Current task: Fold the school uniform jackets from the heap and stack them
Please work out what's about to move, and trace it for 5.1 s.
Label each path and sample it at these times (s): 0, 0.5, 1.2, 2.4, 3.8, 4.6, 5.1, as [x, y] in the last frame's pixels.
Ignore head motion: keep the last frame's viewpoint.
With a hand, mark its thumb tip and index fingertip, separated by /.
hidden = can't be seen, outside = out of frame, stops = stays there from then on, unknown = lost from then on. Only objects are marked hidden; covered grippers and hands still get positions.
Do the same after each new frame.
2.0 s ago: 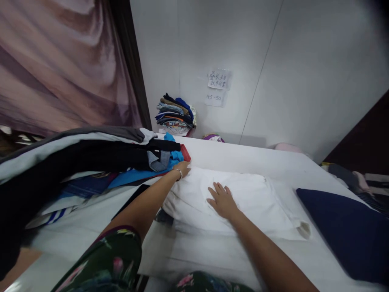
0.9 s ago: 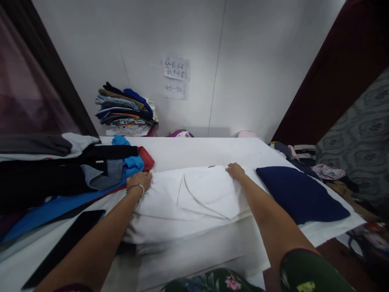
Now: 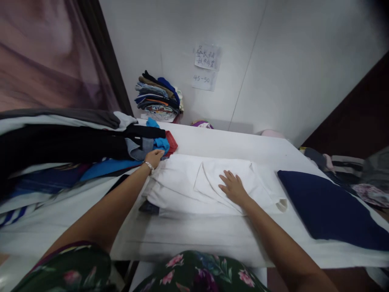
white jacket with denim trim: [210, 187] [218, 189] [216, 186] [215, 181] [242, 181] [239, 182] [239, 185]
left hand: [163, 153]/[165, 153] [151, 192]/[146, 190] [153, 180]/[149, 181] [175, 147]/[190, 153] [246, 186]/[243, 174] [226, 177]/[222, 178] [239, 203]/[234, 208]
right hand: [220, 186]/[220, 177] [210, 217]/[204, 205] [209, 192]/[207, 177] [208, 164]/[200, 159] unknown

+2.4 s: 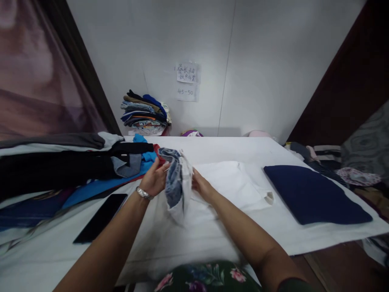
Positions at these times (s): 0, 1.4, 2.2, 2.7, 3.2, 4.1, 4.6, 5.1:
white jacket with denim trim: [204, 187] [231, 183] [229, 184] [229, 187] [229, 189] [229, 187] [231, 186] [232, 185]
left hand: [161, 159]/[177, 163] [235, 187]/[231, 176] [215, 181]/[212, 183] [228, 204]/[226, 210] [209, 165]/[208, 168] [208, 165]/[206, 163] [211, 180]/[213, 182] [222, 177]/[220, 175]

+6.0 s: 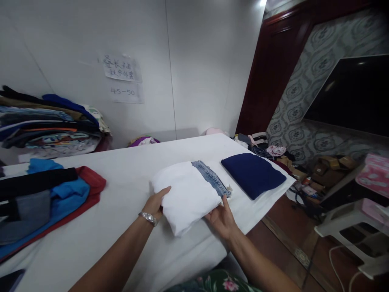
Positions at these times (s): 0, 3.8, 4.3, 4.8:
white jacket with denim trim: [188, 193] [223, 145] [226, 147] [228, 149]
right hand: [221, 193]/[210, 194] [227, 158]/[229, 153] [231, 161]/[233, 157] [232, 164]/[234, 159]

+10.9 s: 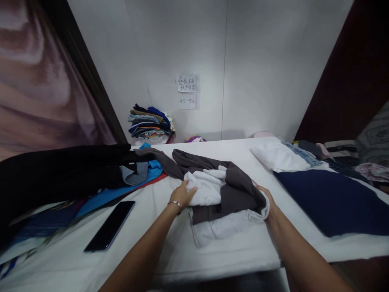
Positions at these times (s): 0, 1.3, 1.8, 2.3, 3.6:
white hoodie with dark gray sleeves: [219, 195] [210, 199] [223, 163] hidden [215, 199]
left hand: [194, 187]/[187, 181] [194, 229]/[194, 218] [182, 149]/[180, 148] [206, 169]/[204, 166] [170, 226]/[177, 219]
right hand: [252, 189]/[242, 180] [216, 156]/[216, 156] [315, 113]/[323, 106] unknown

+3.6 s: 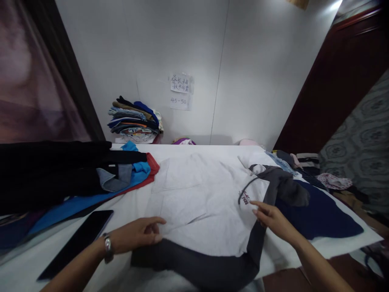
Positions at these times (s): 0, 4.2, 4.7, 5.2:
white hoodie with dark gray sleeves: [207, 207] [197, 211] [184, 216] [189, 215]
right hand: [254, 216]/[248, 207] [255, 200]/[257, 200] [248, 223]/[251, 223] [270, 181]/[272, 179]

